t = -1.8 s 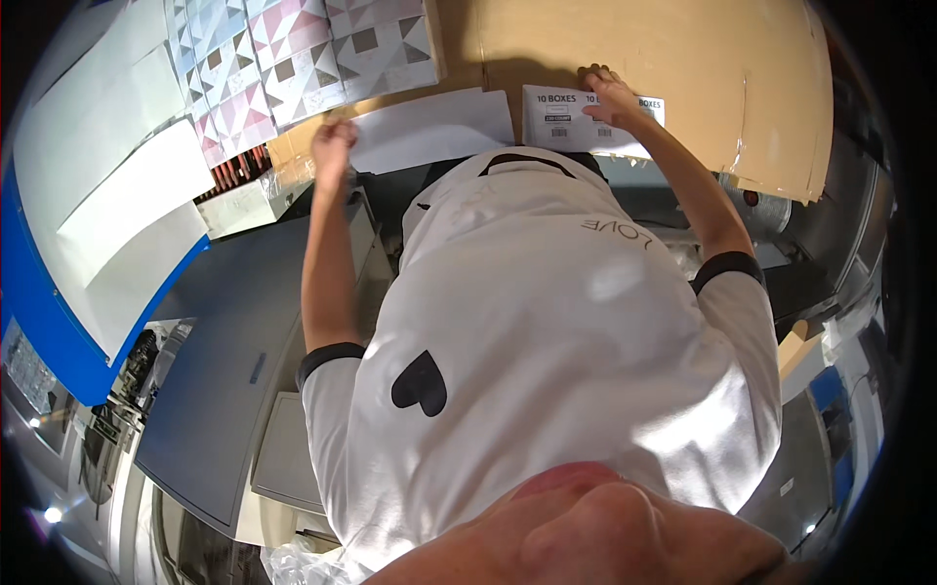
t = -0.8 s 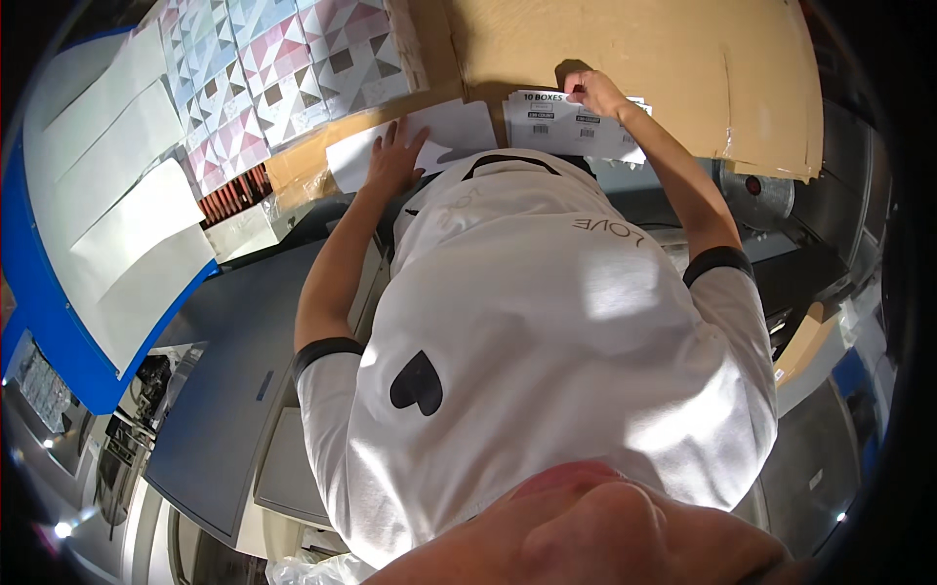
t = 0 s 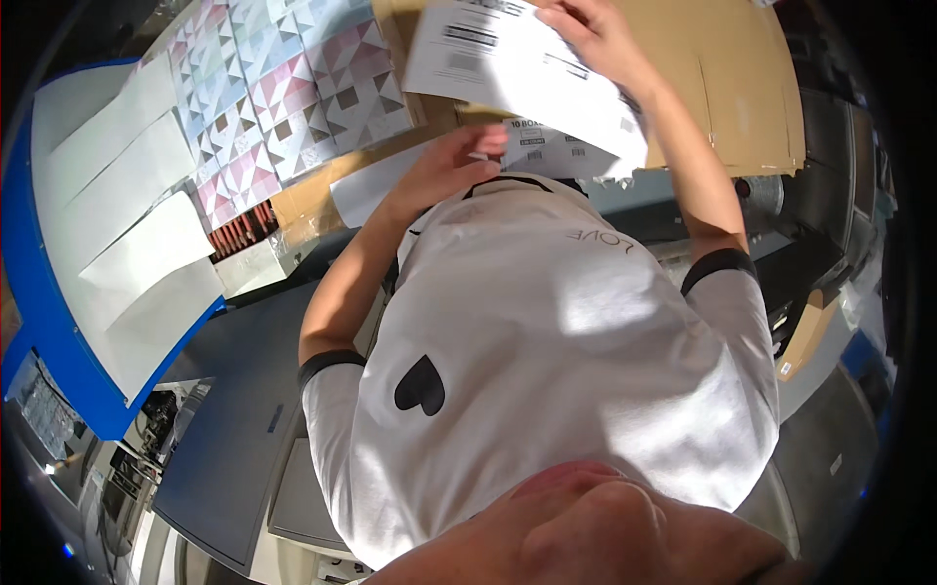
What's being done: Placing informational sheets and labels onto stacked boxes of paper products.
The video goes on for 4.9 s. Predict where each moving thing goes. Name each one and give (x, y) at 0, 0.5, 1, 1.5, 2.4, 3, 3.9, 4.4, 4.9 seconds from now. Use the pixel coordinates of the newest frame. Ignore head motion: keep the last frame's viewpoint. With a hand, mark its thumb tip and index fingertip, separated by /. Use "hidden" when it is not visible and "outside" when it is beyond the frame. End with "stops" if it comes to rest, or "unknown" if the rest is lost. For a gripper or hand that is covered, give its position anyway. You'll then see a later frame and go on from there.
white sheet of 10 BOXES labels: (520, 66) (327, 5) outside (308, 7) outside outside outside (307, 8) (223, 59)
left hand: (494, 160)/(501, 134) (377, 11)/outside outside (424, 8)/outside (397, 29)/outside outside (279, 20)/(277, 2) (240, 42)/(250, 33) (225, 51)/(238, 36)
right hand: (543, 19)/(534, 11) outside (476, 10)/outside (481, 4)/(471, 5) outside outside outside outside (246, 35)/(249, 20)

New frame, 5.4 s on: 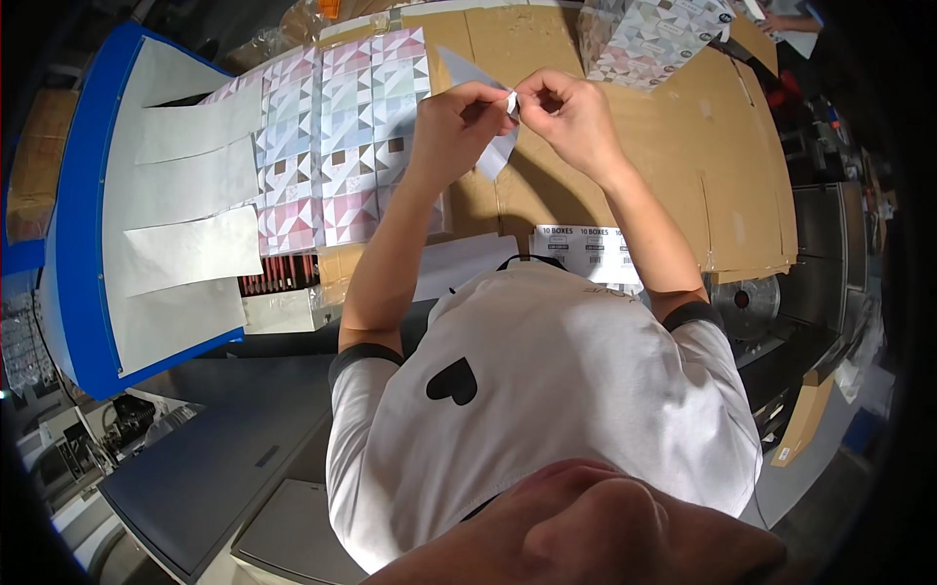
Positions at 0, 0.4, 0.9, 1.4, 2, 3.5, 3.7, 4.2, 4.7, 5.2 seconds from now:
white sheet of 10 BOXES labels: (486, 110) (508, 104) (480, 100) (383, 112) (279, 203) (300, 204) (293, 213) (303, 205) (302, 199) (343, 164)
10 BOXES barcode sticker: hidden hidden hidden (465, 127) (381, 69) (370, 77) (364, 83) stops
10 BOXES barcode sticker: hidden hidden hidden hidden (263, 198) (283, 196) (275, 205) (286, 195) (281, 190) (311, 150)
10 BOXES barcode sticker: hidden hidden hidden hidden (223, 217) (249, 209) (241, 222) (254, 210) (250, 203) (283, 159)
left hand: (498, 105)/(504, 101) (436, 93)/(456, 91) (454, 126)/(462, 110) (444, 123)/(445, 116) (295, 208)/(289, 195) (312, 212)/(310, 198) (306, 216)/(302, 201) (314, 210)/(313, 198) (310, 205)/(308, 192) (298, 174)/(312, 153)
right hand: (526, 98)/(524, 99) (566, 66)/(555, 68) (522, 86)/(511, 81) (458, 133)/(456, 114) (385, 64)/(388, 59) (359, 107)/(366, 97) (358, 86)/(368, 85) (342, 124)/(353, 126) (389, 195)/(369, 179) (395, 134)/(378, 117)

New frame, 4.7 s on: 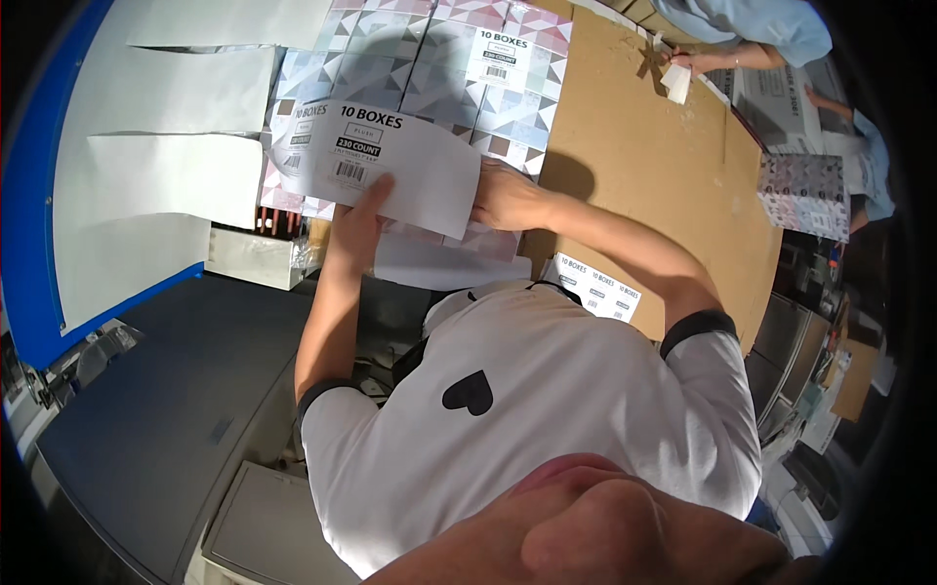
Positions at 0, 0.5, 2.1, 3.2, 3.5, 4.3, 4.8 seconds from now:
white sheet of 10 BOXES labels: (375, 161) (482, 179) (341, 188) (529, 194) (515, 227) (389, 273) (386, 269)
10 BOXES barcode sticker: (360, 143) (478, 137) (415, 34) (455, 51) stops
10 BOXES barcode sticker: (299, 139) (398, 110) (312, 165) (508, 102) (520, 140) (311, 4) (323, 8)
left hand: (386, 176)/(382, 153) (418, 146)/(439, 122) (335, 213)/(330, 177) (458, 134)/(487, 127) (462, 194)/(481, 187) (363, 275)/(372, 272) (357, 275)/(366, 271)
right hand: (473, 193)/(456, 164) (555, 158)/(540, 123) (392, 70)/(401, 47) (561, 123)/(565, 83) (521, 170)/(506, 158) (319, 11)/(325, 8) (309, 48)/(306, 28)

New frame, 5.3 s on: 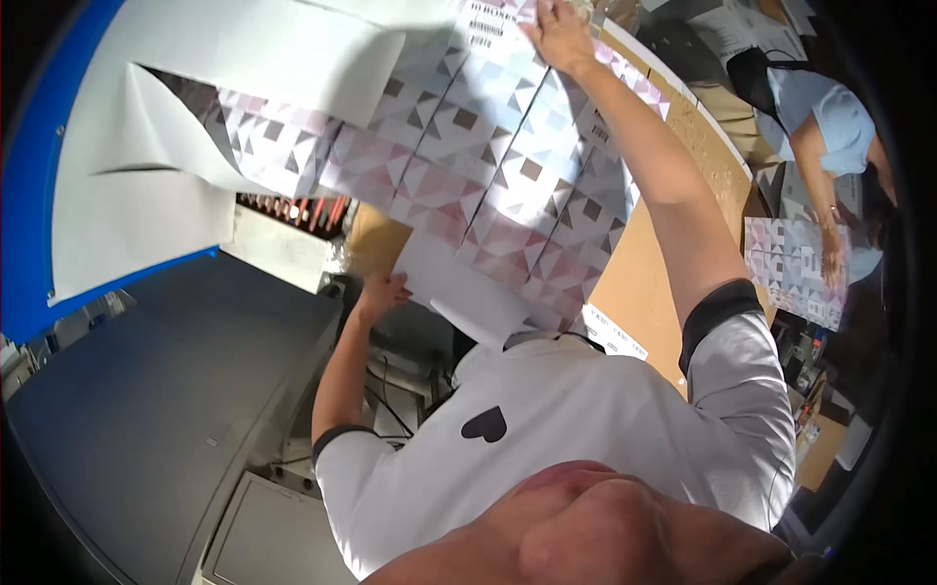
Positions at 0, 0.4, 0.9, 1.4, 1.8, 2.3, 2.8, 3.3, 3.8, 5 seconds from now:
white sheet of 10 BOXES labels: (615, 333) (615, 333) (615, 333) (593, 332) (633, 336) (718, 369) (753, 354) (748, 361) (740, 328) (774, 324)
left hand: (402, 275)/(407, 276) (396, 270)/(399, 271) (418, 282)/(407, 284) (454, 298)/(436, 283) (512, 318)/(502, 307) (678, 332)/(679, 302) (730, 316)/(733, 261) (728, 316)/(732, 260) (704, 293)/(707, 232) (719, 307)/(729, 257)
right hand: (527, 24)/(540, 3) (646, 127)/(650, 111) (605, 323)/(616, 310) (589, 308)/(594, 301) (632, 319)/(629, 318) (755, 335)/(754, 310) (721, 334)/(733, 315) (727, 331)/(722, 322) (752, 302)/(737, 296) (714, 311)/(711, 301)

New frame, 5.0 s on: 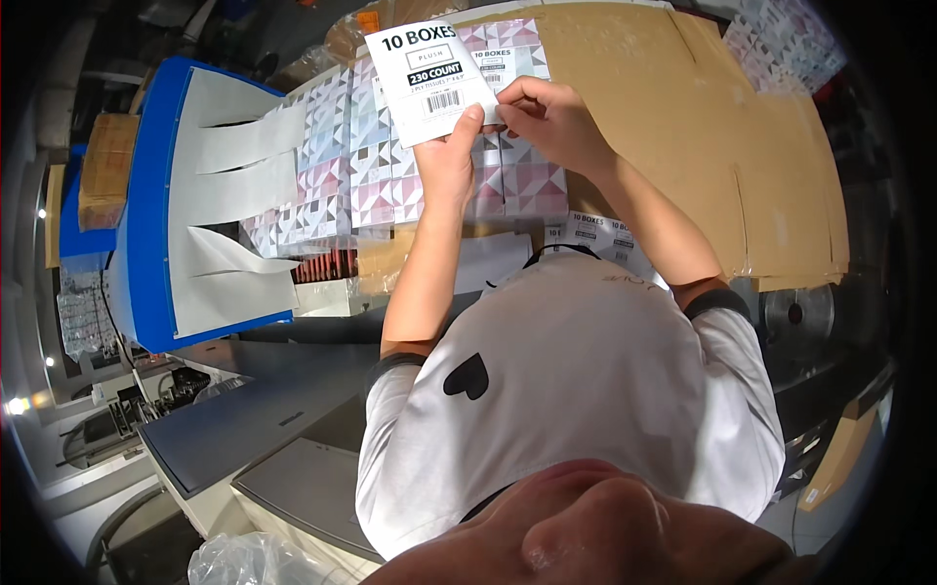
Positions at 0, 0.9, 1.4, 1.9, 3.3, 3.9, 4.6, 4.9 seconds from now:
white sheet of 10 BOXES labels: (432, 80) (425, 75) (415, 79) (428, 134) (434, 168) (394, 212) (544, 260) (564, 261)
stack of white label sheets: (600, 243) (600, 243) (600, 243) (600, 243) (588, 238) (603, 225) (590, 223) (587, 222)
left hand: (475, 108)/(457, 84) (460, 101)/(447, 84) (450, 103)/(435, 85) (366, 142)/(362, 122) (387, 175)/(382, 155) (369, 234)/(370, 210) (540, 263)/(537, 256) (554, 256)/(554, 247)
right hand: (503, 113)/(501, 111) (485, 107)/(481, 104) (477, 105)/(476, 106) (615, 170)/(611, 172) (587, 236)/(586, 223) (592, 232)/(589, 215) (599, 234)/(587, 221) (608, 233)/(599, 219)

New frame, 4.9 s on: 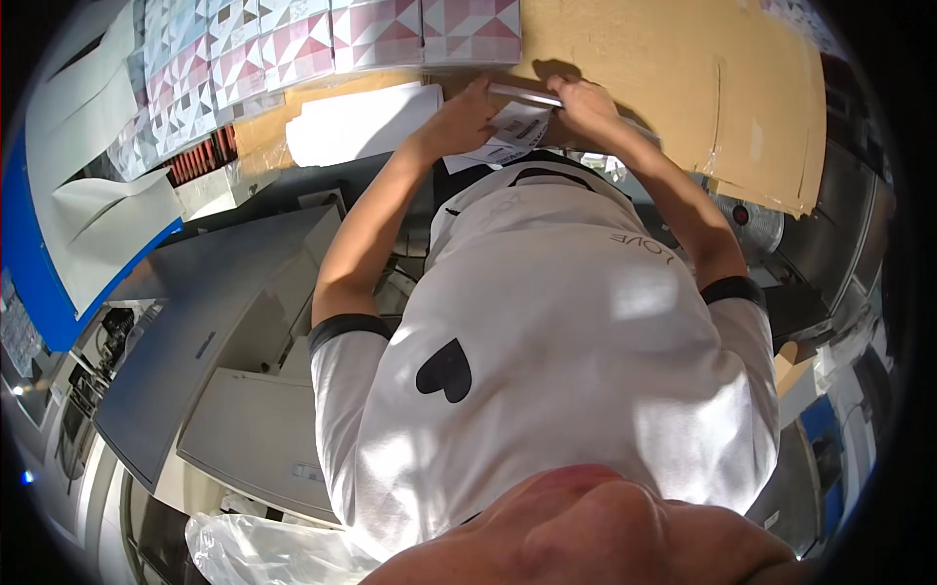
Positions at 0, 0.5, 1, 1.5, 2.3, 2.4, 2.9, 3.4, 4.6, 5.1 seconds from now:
white sheet of 10 BOXES labels: (505, 135) (323, 81) (294, 98) (272, 76) outside outside outside outside (143, 147) (151, 153)
stack of white label sheets: (549, 102) (547, 128) (559, 120) (553, 131) stops
left hand: (493, 127)/(494, 115) (289, 129)/(289, 102) (251, 140)/(248, 114) (235, 121)/(234, 91) (296, 21)/(306, 6) outside (171, 18)/outside (261, 11)/outside (153, 153)/(152, 130) (166, 154)/(163, 133)
right hand: (566, 109)/(557, 89) (547, 117)/(538, 104) (550, 102)/(545, 71) (533, 79)/(542, 67) (530, 77)/(537, 80) (505, 55)/(509, 43) outside outside outside outside

